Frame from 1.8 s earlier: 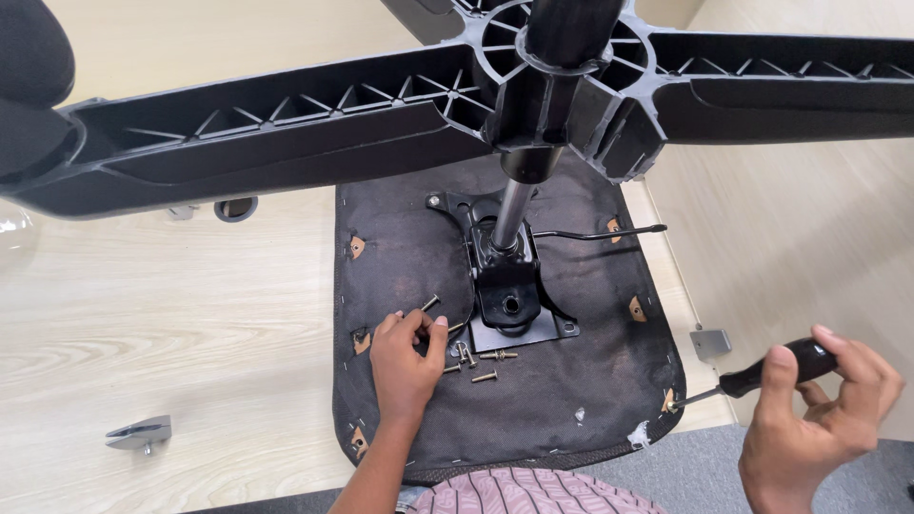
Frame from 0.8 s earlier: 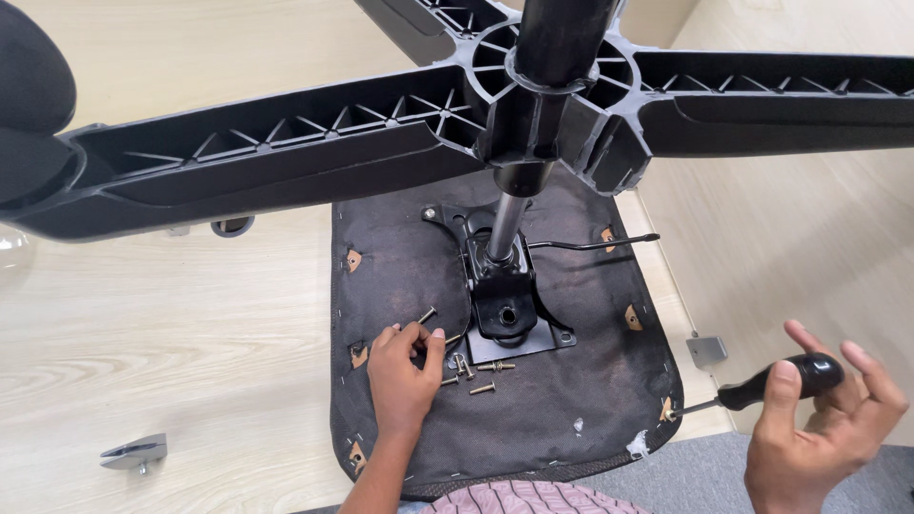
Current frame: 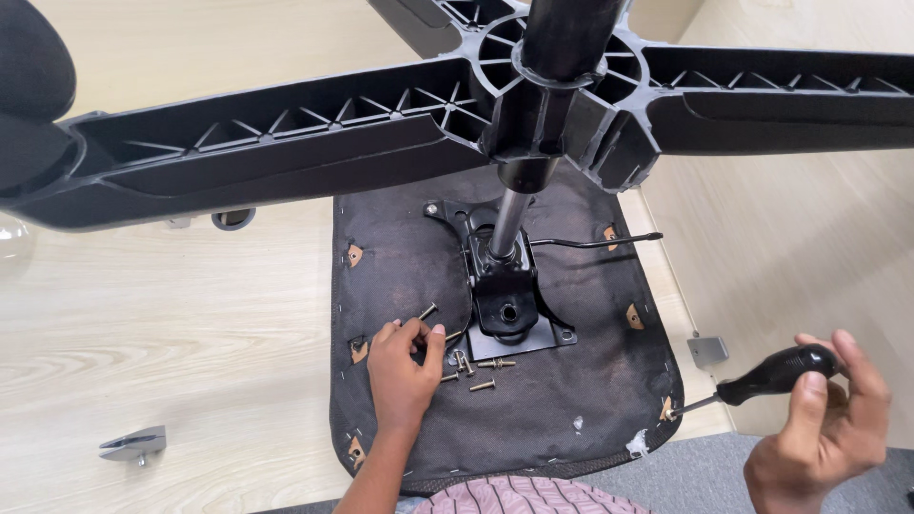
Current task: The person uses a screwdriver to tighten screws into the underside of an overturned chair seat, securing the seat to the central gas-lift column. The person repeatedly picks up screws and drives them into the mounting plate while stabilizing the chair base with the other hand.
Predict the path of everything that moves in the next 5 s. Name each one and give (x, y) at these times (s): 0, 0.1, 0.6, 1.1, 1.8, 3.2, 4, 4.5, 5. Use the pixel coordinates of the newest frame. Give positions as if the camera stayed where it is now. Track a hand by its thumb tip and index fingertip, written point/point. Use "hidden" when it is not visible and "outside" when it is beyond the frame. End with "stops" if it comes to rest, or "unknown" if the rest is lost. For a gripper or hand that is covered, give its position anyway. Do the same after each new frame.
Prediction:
black-handled screwdriver: (757, 381) (756, 383) (755, 384) (749, 377) (747, 371) (737, 363) (748, 368) stops
right hand: (803, 373)/(823, 346) (805, 370)/(816, 347) (794, 361)/(819, 347) (782, 351)/(814, 331) (793, 343)/(809, 323) (768, 323)/(788, 309) (795, 329)/(805, 308) (776, 332)/(799, 315) (780, 333)/(796, 314)

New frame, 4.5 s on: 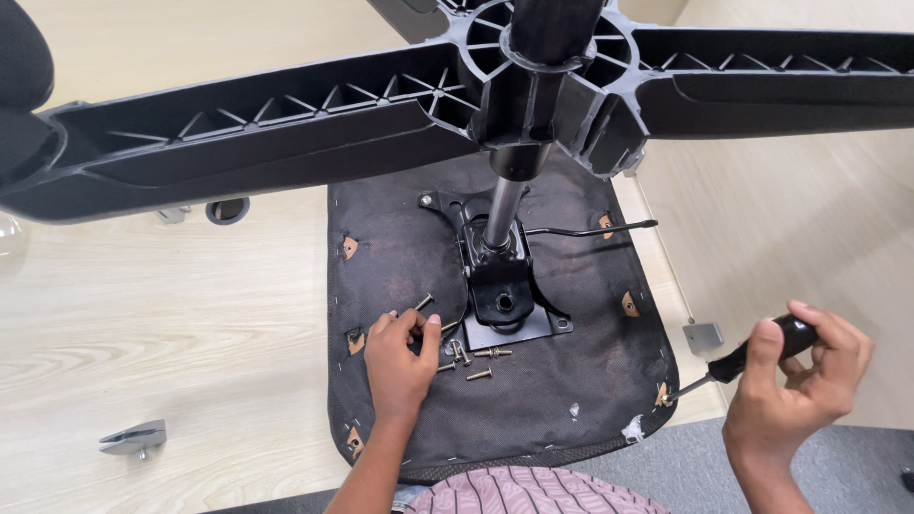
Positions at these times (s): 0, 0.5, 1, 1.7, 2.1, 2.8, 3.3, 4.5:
right hand: (772, 320)/(795, 303) (775, 321)/(791, 303) (775, 326)/(807, 307) (790, 331)/(806, 303) (791, 334)/(813, 308) (773, 330)/(802, 310) (781, 334)/(811, 323) (790, 342)/(812, 313)

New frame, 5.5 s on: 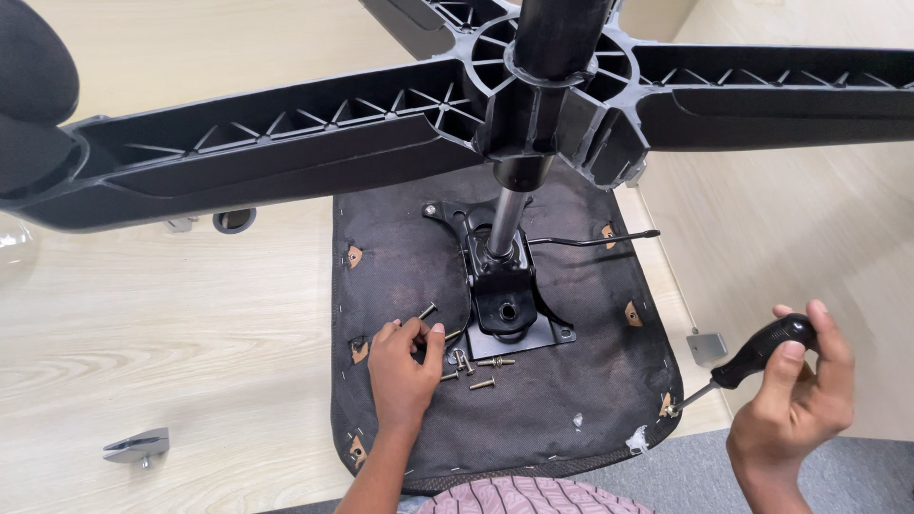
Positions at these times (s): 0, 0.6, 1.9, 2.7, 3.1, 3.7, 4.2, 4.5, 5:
black-handled screwdriver: (747, 360) (750, 364) (750, 363) (755, 369) (753, 368) (748, 364) (761, 351) (769, 348) (742, 335)
left hand: (438, 326)/(427, 346) (438, 324)/(428, 343) (438, 325)/(428, 344) (438, 326)/(429, 346) (439, 325)/(427, 344) (600, 363)/(588, 352) (650, 415)/(655, 387) (662, 423)/(670, 405) (676, 418)/(679, 407)
right hand: (790, 338)/(809, 307) (792, 339)/(808, 317) (790, 343)/(812, 314) (791, 348)/(819, 320) (790, 344)/(818, 317) (797, 341)/(810, 316) (807, 324)/(824, 300) (826, 315)/(841, 292) (787, 286)/(797, 264)

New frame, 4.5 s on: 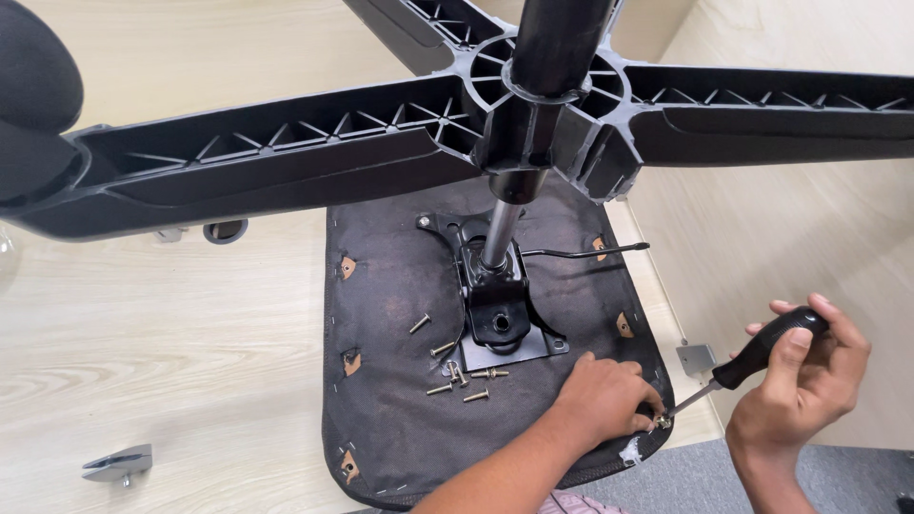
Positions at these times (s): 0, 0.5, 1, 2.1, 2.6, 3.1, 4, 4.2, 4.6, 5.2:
black-handled screwdriver: (750, 358) (725, 345) (684, 350) (624, 331) stops
left hand: (649, 434)/(657, 416) (663, 428)/(666, 418) (664, 440)/(667, 421) (663, 441)/(676, 420) (663, 440)/(671, 418) (664, 440)/(670, 420) (663, 440)/(668, 416) (663, 436)/(664, 417) (665, 435)/(663, 418) (671, 437)/(660, 418)
right hand: (803, 326)/(816, 304) (766, 298)/(775, 276) (682, 271)/(668, 259) (580, 276)/(568, 267) (586, 274)/(572, 267) stops

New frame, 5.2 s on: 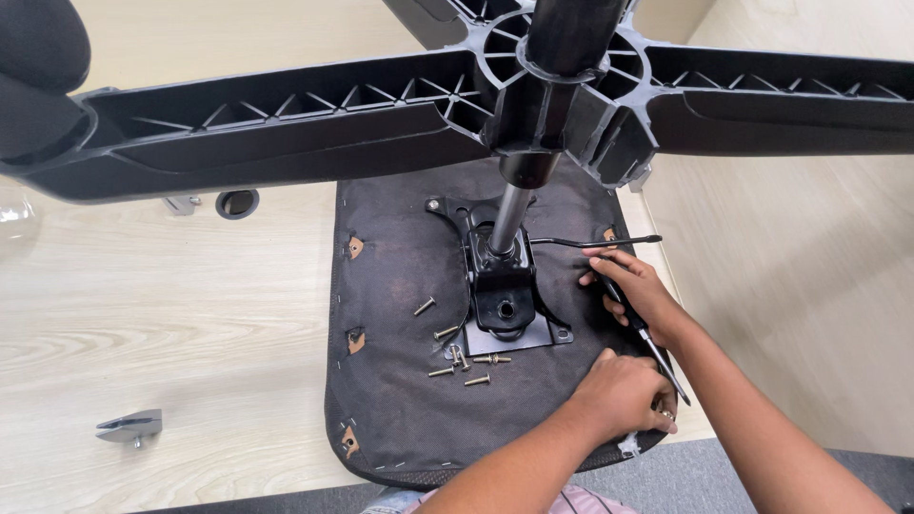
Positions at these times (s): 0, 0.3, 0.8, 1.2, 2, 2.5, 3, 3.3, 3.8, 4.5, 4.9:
black-handled screwdriver: (638, 327) (638, 326) (638, 326) (639, 326) (636, 329) (622, 332) (573, 316) (583, 323) (615, 356) (621, 347) (622, 347)
metal screw: (667, 417) (667, 414) (669, 411) (611, 343) (449, 350) (449, 360) hidden hidden hidden hidden hidden
left hand: (673, 436)/(664, 417) (675, 440)/(669, 412) (676, 424)/(655, 407) (607, 356)/(603, 341) (452, 343)/(449, 331) (447, 352)/(445, 346) (448, 345)/(444, 323) (453, 345)/(444, 331) (433, 338)/(431, 332) (474, 395)/(473, 368) (495, 387)/(490, 361)
right hand: (597, 264)/(583, 256) (597, 263)/(583, 256) (597, 262)/(583, 257) (596, 262)/(584, 254) (596, 266)/(584, 260) (557, 302)/(568, 285) (542, 334)/(557, 313) (552, 340)/(565, 318) (569, 326)/(579, 326) (576, 311)/(590, 317) (577, 307)/(589, 314)

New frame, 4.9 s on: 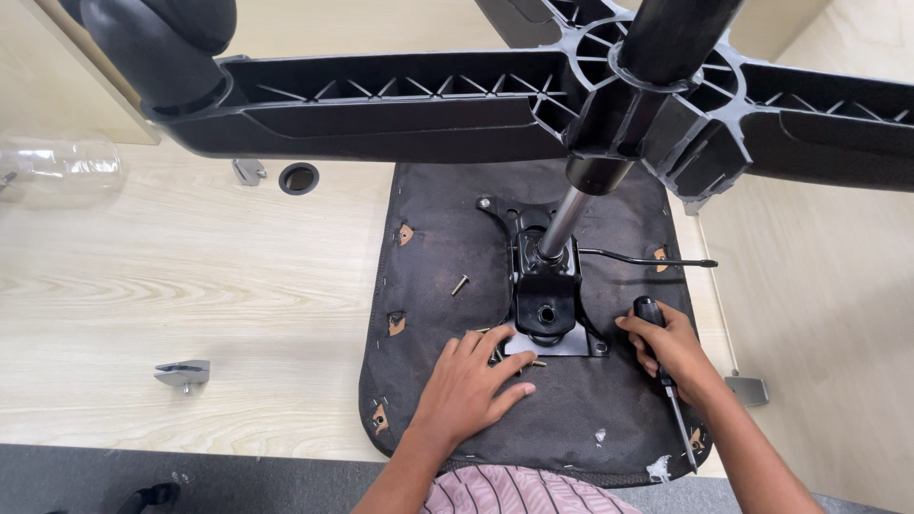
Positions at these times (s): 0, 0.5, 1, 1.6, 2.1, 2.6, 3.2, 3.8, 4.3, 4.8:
black-handled screwdriver: (663, 367) (658, 367) (572, 361) (574, 368) (646, 352) (685, 390) (673, 390) (666, 383) (671, 400) (673, 402)
metal screw: (538, 363) hidden hidden (539, 376) (602, 347) (616, 348) (606, 347) (601, 347) (609, 346) (604, 352)
left hand: (531, 387)/(529, 361) (537, 375)/(530, 359) (539, 377)/(532, 363) (538, 383)/(543, 358) (539, 378)/(530, 345) (537, 374)/(529, 344) (533, 365)/(528, 338) (501, 333)/(509, 310) (494, 334)/(498, 314) (486, 335)/(490, 325)
right hand: (620, 320)/(632, 329) (609, 328)/(623, 331) (547, 369)/(551, 353) (535, 379)/(545, 379) (606, 354)/(607, 350) (624, 353)/(628, 354) (611, 350)/(614, 350) (607, 347)/(611, 352) (618, 347)/(616, 343) (621, 356)/(612, 353)

